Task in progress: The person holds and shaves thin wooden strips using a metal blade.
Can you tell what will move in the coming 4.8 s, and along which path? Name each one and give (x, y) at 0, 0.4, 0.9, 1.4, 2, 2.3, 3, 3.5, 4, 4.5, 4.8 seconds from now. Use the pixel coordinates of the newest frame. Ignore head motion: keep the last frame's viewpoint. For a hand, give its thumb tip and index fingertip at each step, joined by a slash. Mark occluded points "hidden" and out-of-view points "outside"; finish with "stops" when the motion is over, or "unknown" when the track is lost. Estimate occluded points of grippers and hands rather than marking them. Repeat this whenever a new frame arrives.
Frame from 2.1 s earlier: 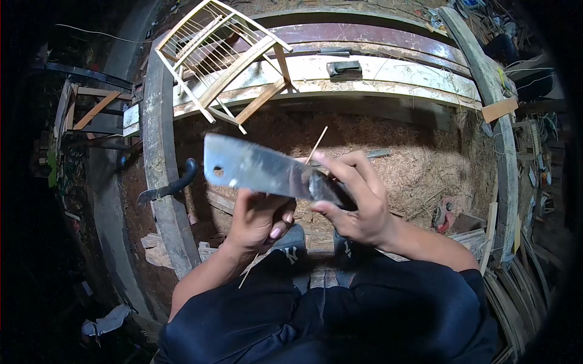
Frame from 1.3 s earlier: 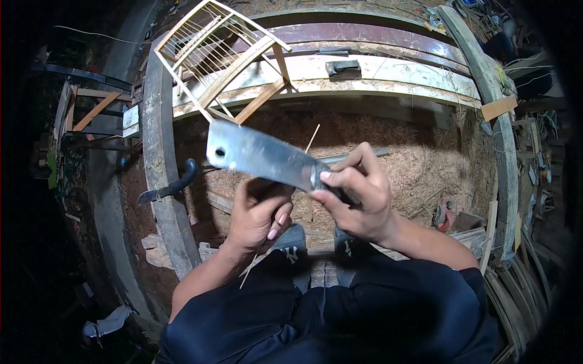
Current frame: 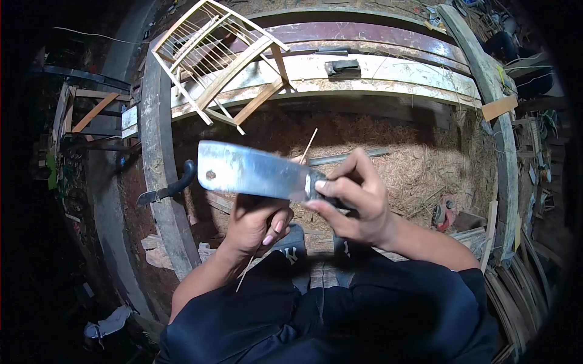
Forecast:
metal cleaver with dark handle: (275, 177) (277, 170) (348, 113) (273, 161) (276, 159) (277, 157) (287, 146) (301, 128) (355, 112) (405, 81) (391, 93)
thin wooden strip: (277, 208) (278, 208) (277, 206) (275, 205) (278, 205) (279, 205) (278, 206) (278, 207) (296, 200) (328, 164) (313, 165)
left hand: (281, 190)/(292, 185) (284, 189)/(294, 187) (284, 183)/(299, 160) (279, 180)/(292, 174) (281, 187)/(287, 178) (280, 188)/(286, 175) (283, 184)/(294, 183) (283, 182)/(297, 165) (305, 186)/(312, 168) (305, 190)/(316, 174) (297, 184)/(308, 172)
right hand: (312, 202)/(329, 184) (313, 202)/(328, 184) (365, 131)/(359, 142) (315, 191)/(326, 174) (315, 188)/(329, 179) (316, 188)/(330, 178) (322, 177)/(336, 169) (333, 158)/(346, 152) (331, 139)/(328, 139) (401, 88)/(376, 80) (396, 123)/(380, 102)

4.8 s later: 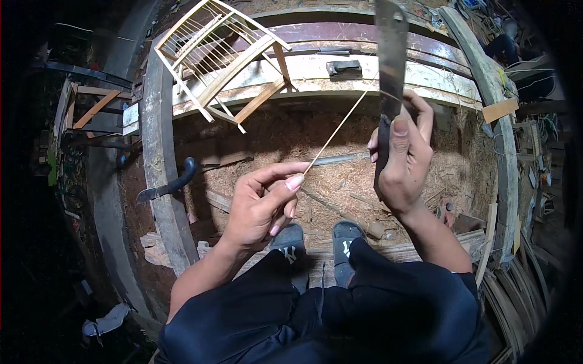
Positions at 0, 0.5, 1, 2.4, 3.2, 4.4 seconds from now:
metal cleaver with dark handle: (391, 91) (312, 117) (271, 175) (283, 168) (289, 153) (294, 149)
thin wooden strip: (313, 162) (311, 146) (308, 139) (311, 136) (312, 137) (314, 144)
left hand: (297, 181)/(308, 169) (282, 178)/(297, 163) (275, 182)/(284, 168) (279, 183)/(285, 174) (285, 180)/(295, 160) (286, 189)/(296, 174)
right hand: (396, 120)/(380, 100) (332, 159)/(341, 140) (303, 201)/(313, 185) (316, 197)/(326, 183) (320, 182)/(327, 168) (323, 181)/(336, 171)

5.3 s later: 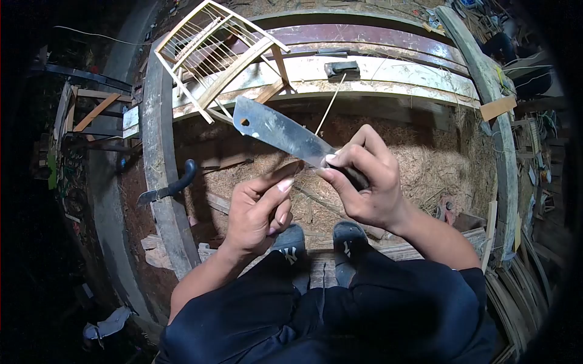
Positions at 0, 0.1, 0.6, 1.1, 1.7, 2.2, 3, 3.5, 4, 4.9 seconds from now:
metal cleaver with dark handle: (299, 142) (284, 169) (301, 137) (296, 144) (295, 151) (294, 150) (288, 165) (285, 179) (290, 167) (397, 105)
thin wooden strip: (312, 146) (311, 145) (309, 150) (308, 148) (309, 149) (310, 145) (311, 142) (314, 144) (311, 147) (333, 154)
left hand: (288, 185)/(296, 182) (283, 185)/(293, 169) (288, 185)/(299, 169) (287, 184)/(296, 183) (286, 184)/(294, 180) (294, 189)/(299, 186) (287, 182)/(296, 179) (282, 187)/(290, 186) (291, 190)/(299, 180) (305, 193)/(317, 182)
right hand: (326, 175)/(336, 166) (320, 195)/(331, 186) (327, 170)/(338, 161) (325, 174)/(337, 163) (323, 181)/(335, 172) (324, 180)/(336, 169) (321, 186)/(332, 175) (320, 201)/(330, 190) (323, 189)/(335, 180) (362, 107)/(360, 104)

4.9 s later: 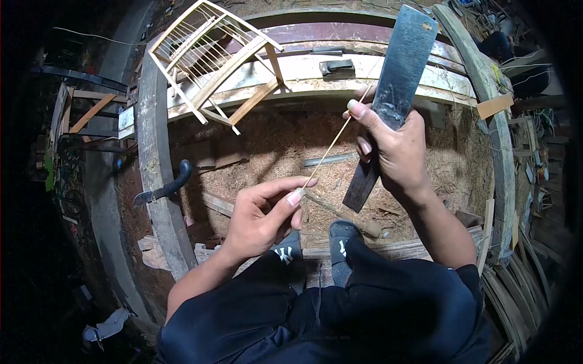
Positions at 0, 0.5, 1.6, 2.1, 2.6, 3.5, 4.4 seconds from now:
metal cleaver with dark handle: (392, 104) (359, 116) (278, 184) (286, 171) (292, 161) (392, 103) (357, 128)
thin wooden strip: (326, 154) (310, 160) (305, 157) (307, 156) (307, 155) (326, 154) (295, 192)
left hand: (298, 194)/(310, 182) (296, 185)/(310, 178) (283, 198)/(284, 170) (286, 195)/(297, 185) (286, 195)/(298, 174) (299, 195)/(305, 175) (297, 186)/(301, 172)
right hand: (355, 106)/(354, 103) (368, 132)/(341, 122) (304, 210)/(320, 192) (311, 197)/(332, 183) (317, 187)/(337, 175) (363, 97)/(356, 104) (323, 140)/(322, 145)

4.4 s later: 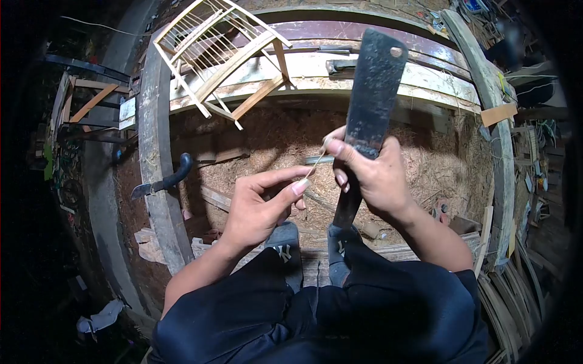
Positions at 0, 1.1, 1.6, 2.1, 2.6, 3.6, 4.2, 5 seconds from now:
metal cleaver with dark handle: (366, 130) (278, 180) (276, 181) (278, 177) (278, 171) (284, 171) (289, 157) (290, 159)
thin wooden strip: (300, 191) (283, 189) stops
left hand: (302, 185)/(306, 171) (278, 182)/(279, 166) (284, 191)/(287, 183) (288, 185)/(288, 175) (279, 183)/(281, 174) (285, 184)/(280, 167) (291, 189)/(293, 176) (290, 190)/(292, 177)
right hand: (331, 140)/(330, 145) (306, 204)/(312, 188) (306, 206)/(314, 187) (313, 198)/(317, 185) (305, 200)/(316, 184) (310, 201)/(320, 185) (312, 186)/(324, 172) (314, 189)/(324, 173)

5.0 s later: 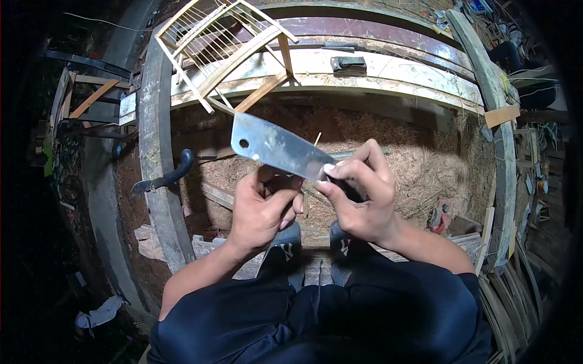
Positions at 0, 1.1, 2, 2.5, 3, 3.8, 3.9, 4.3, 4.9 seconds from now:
metal cleaver with dark handle: (297, 157) (285, 174) (286, 178) (291, 168) (307, 150) (370, 139) (376, 138) (391, 147) (371, 163)
thin wooden strip: (292, 187) (289, 187) (290, 186) (291, 186) (295, 187) (312, 195) (313, 192) (309, 184) (312, 187)
left hand: (297, 188)/(299, 175) (295, 192)/(285, 174) (286, 190)/(280, 173) (290, 186)/(294, 173) (297, 184)/(302, 178) (315, 192)/(318, 180) (312, 192)/(317, 182) (300, 191)/(302, 183) (302, 194)/(304, 185)
right hand: (322, 188)/(332, 172) (316, 199)/(324, 186) (315, 205)/(325, 188) (320, 193)/(332, 180) (329, 181)/(342, 169) (333, 162)/(333, 167) (337, 163)/(337, 167) (362, 151)/(355, 157) (346, 172)/(348, 179)

